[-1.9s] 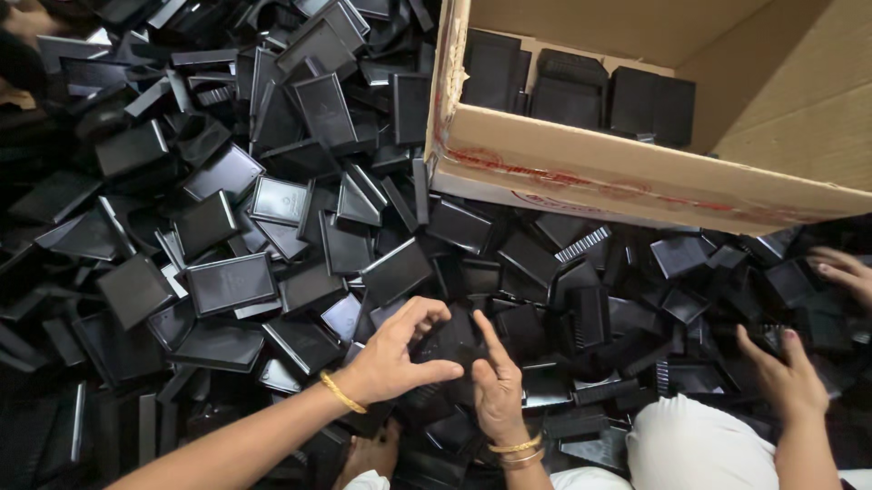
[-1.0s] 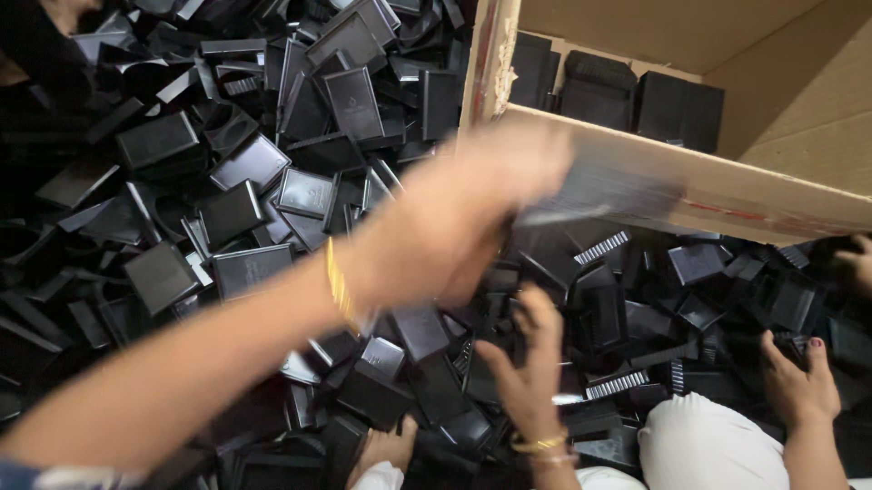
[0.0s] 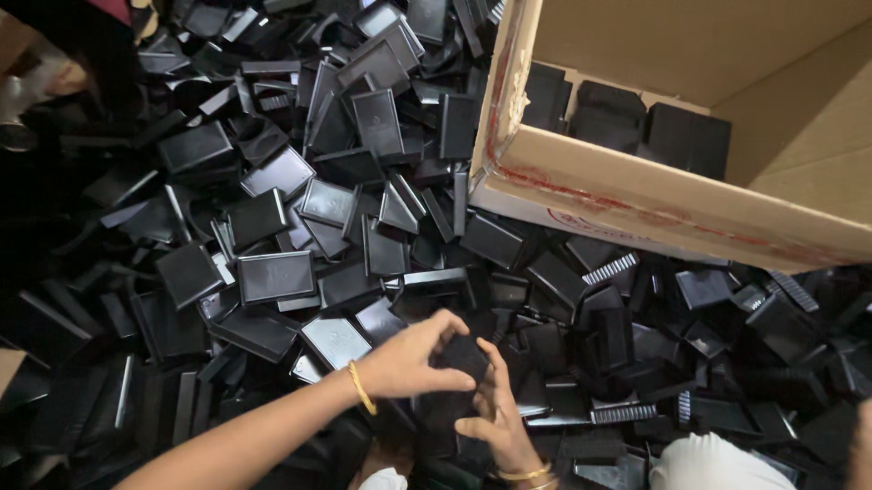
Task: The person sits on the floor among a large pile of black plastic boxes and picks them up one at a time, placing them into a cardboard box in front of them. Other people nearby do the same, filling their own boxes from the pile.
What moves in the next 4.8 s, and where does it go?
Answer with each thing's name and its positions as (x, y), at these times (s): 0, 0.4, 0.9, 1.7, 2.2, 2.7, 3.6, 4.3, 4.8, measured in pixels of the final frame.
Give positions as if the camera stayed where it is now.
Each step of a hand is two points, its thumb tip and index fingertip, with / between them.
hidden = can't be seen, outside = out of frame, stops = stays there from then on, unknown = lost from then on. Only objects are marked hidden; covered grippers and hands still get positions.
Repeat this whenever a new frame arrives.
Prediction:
black plastic box: (461, 362) (476, 365) (478, 366) (506, 351) (563, 235) hidden hidden hidden hidden
black plastic box: hidden hidden hidden hidden hidden hidden (375, 211) (472, 365) (511, 342)
left hand: (463, 380)/(454, 331) (482, 379)/(471, 318) (481, 381)/(479, 329) (480, 396)/(493, 335) (516, 252)/(540, 212) (353, 190)/(350, 135) (383, 245)/(380, 195) (484, 399)/(492, 339) (494, 341)/(522, 306)
right hand: (463, 431)/(484, 341) (472, 419)/(510, 343) (469, 421)/(506, 338) (502, 382)/(523, 337) (487, 373)/(520, 337) (471, 378)/(494, 361) (522, 359)/(524, 338) (507, 361)/(524, 322) (512, 361)/(527, 334)

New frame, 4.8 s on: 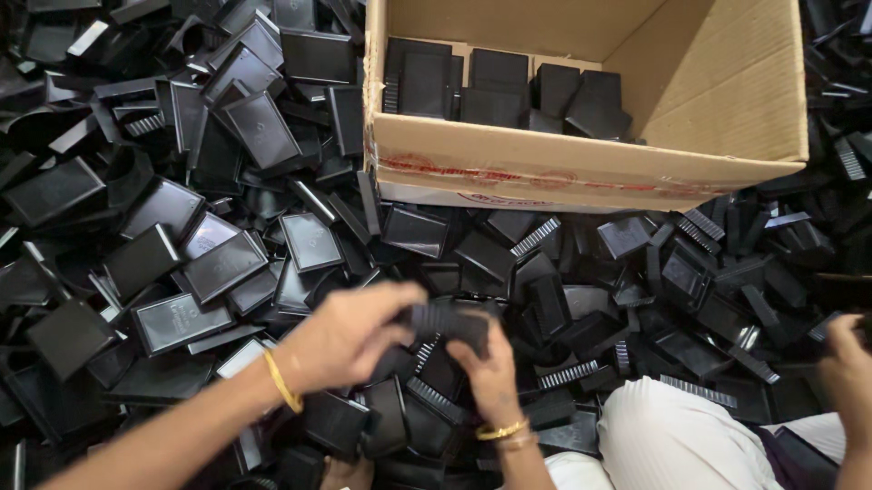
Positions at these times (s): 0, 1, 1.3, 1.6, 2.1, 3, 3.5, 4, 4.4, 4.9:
black plastic box: (447, 327) (496, 56) stops
black plastic box: hidden (491, 357) (448, 370) (420, 358) (447, 353) (405, 51) hidden hidden hidden hidden
black plastic box: hidden hidden hidden hidden hidden hidden (403, 286) (434, 347) (445, 348) (502, 105)
left hand: (407, 336)/(426, 296) (398, 288)/(400, 254) (345, 317)/(364, 261) (418, 405)/(430, 330) (417, 388)/(430, 347) (395, 329)/(403, 311) (399, 316)/(394, 270) (416, 383)/(439, 341) (414, 367)/(423, 328) (381, 156)/(389, 130)
right hand: (446, 346)/(459, 317) (496, 361)/(520, 325) (461, 358)/(471, 325) (448, 381)/(454, 323) (484, 361)/(481, 317) (417, 332)/(438, 295) (456, 388)/(478, 324) (447, 387)/(477, 310) (457, 360)/(463, 320) (488, 297)/(508, 265)

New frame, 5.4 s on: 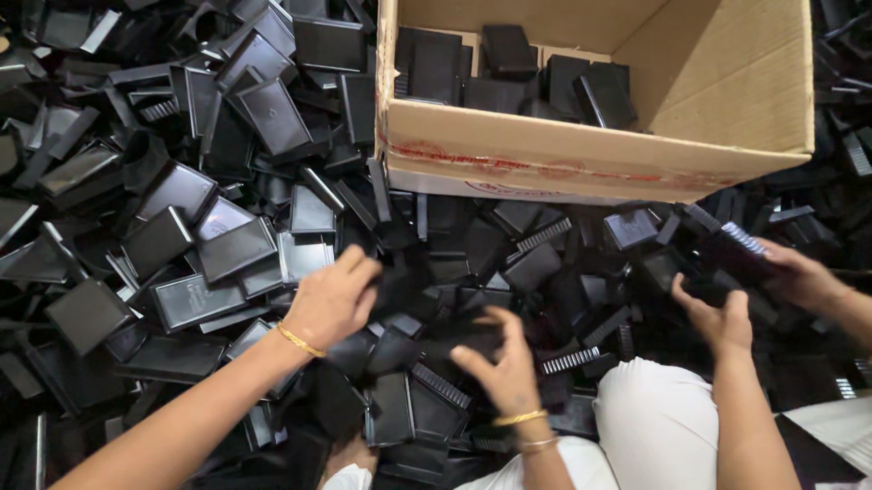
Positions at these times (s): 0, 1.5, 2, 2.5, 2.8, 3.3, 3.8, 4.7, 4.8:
black plastic box: (461, 340) (446, 340) (456, 328) (518, 93) (484, 89) stops
black plastic box: hidden hidden hidden hidden hidden hidden (359, 302) (421, 336) (424, 328)
left hand: (369, 294)/(371, 277) (429, 383)/(439, 352) (420, 350)/(431, 309) (418, 101)/(447, 42) (413, 299)/(432, 285) (386, 320)/(392, 310) (352, 308)/(373, 254) (404, 366)/(405, 326) (406, 365)/(413, 328)
right hand: (456, 351)/(486, 308) (455, 376)/(479, 293) (479, 335)/(481, 295) (461, 332)/(497, 296) (454, 351)/(475, 316) (474, 370)/(455, 350) (416, 329)/(444, 318) (427, 365)/(464, 293) (430, 364)/(465, 291)

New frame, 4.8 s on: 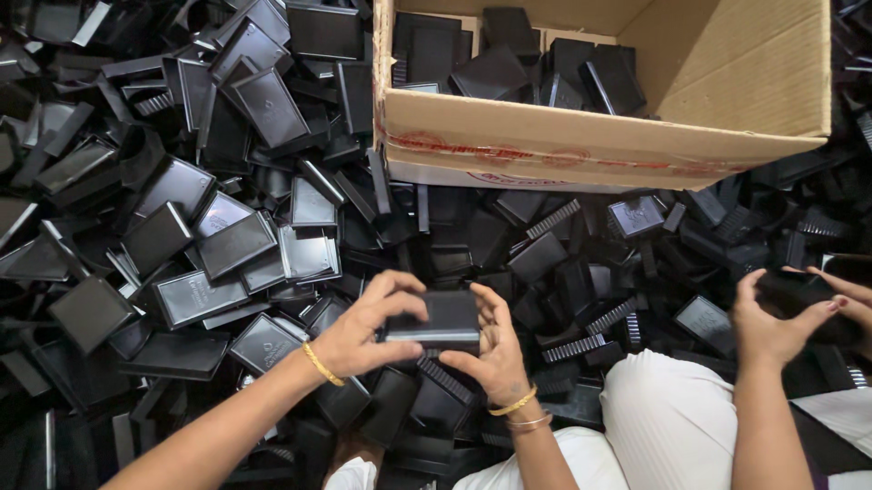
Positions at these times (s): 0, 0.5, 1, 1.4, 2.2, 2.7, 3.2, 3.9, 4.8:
black plastic box: hidden hidden hidden (418, 295) (415, 315) (445, 344) (442, 330) (443, 321) (542, 24)
left hand: (414, 358)/(420, 321) (420, 335)/(423, 295) (422, 138)/(427, 100) (399, 322)/(421, 301) (417, 320)/(431, 267) (436, 389)/(440, 301) (433, 372)/(444, 308) (413, 336)/(428, 303) (395, 338)/(399, 304)
right hand: (438, 357)/(472, 283) (451, 342)/(457, 298) (426, 402)/(438, 360) (434, 436)/(426, 405) (441, 351)/(448, 315) (488, 334)/(472, 296) (474, 350)/(480, 301) (458, 334)/(463, 313) (459, 338)/(462, 322)

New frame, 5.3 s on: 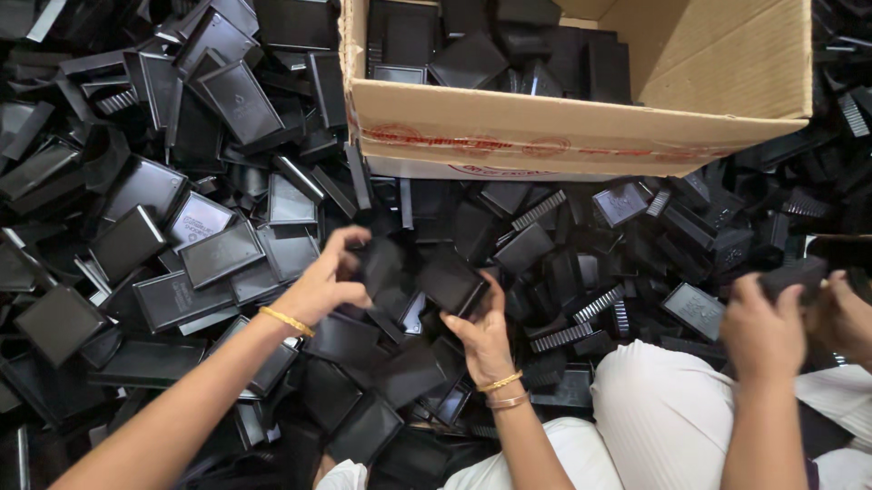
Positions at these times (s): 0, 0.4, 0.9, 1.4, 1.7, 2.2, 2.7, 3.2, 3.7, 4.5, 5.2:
black plastic box: (384, 272) (421, 299) (427, 306) (442, 299) (428, 204) (402, 23) stops
black plastic box: hidden hidden hidden hidden hidden (461, 313) (449, 359) (365, 285) (332, 268) (333, 266) (403, 303)
left hand: (366, 299)/(369, 235) (411, 308)/(410, 267) (420, 340)/(420, 305) (413, 310)/(429, 273) (404, 127)/(392, 61) (410, 305)/(397, 275) (448, 337)/(450, 332) (299, 256)/(367, 246) (299, 257)/(336, 242) (307, 259)/(327, 239) (393, 324)/(399, 272)
right hand: (450, 322)/(478, 273) (439, 344)/(446, 283) (455, 332)/(457, 287) (441, 322)/(453, 291) (450, 349)/(469, 299) (459, 352)/(495, 298) (474, 384)/(492, 313) (464, 298)/(489, 257) (468, 265)/(482, 266) (484, 247)/(499, 226) (480, 325)/(475, 322)

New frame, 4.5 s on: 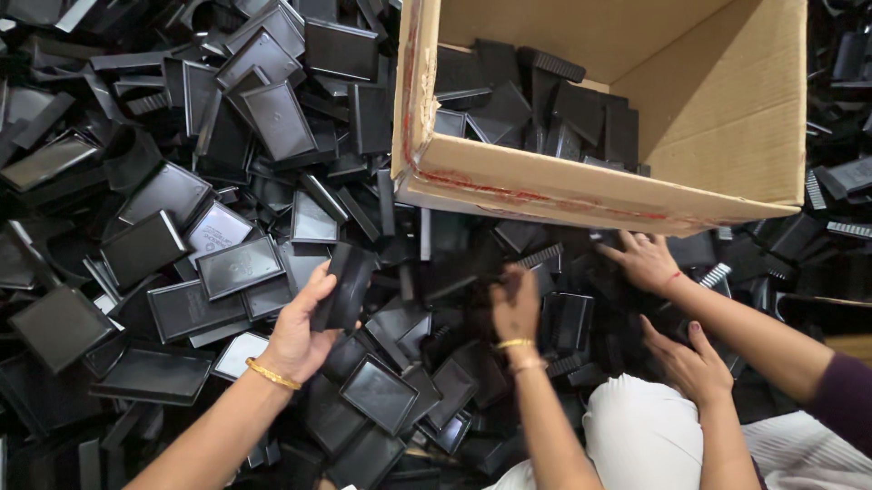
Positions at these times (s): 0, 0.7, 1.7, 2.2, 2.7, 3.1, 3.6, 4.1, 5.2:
black plastic box: (345, 287) (419, 331) (454, 362) (454, 250) (455, 137) (456, 46) stops
black plastic box: hidden hidden hidden hidden hidden (457, 277) (442, 288) (434, 296) (493, 338)
left hand: (330, 281)/(347, 261) (415, 353)/(422, 302) (420, 377)/(435, 336) (491, 219)/(519, 191) (451, 319)/(457, 269) (449, 305)/(452, 262) (436, 318)/(437, 270) (429, 327)/(434, 275) (480, 383)/(487, 329)
right hand: (492, 280)/(508, 262) (491, 358)/(486, 355) (454, 381)/(458, 342) (514, 306)/(537, 284) (494, 385)/(510, 364) (500, 352)/(505, 347) (493, 341)/(535, 307) (481, 392)/(480, 331) (518, 364)/(538, 307)

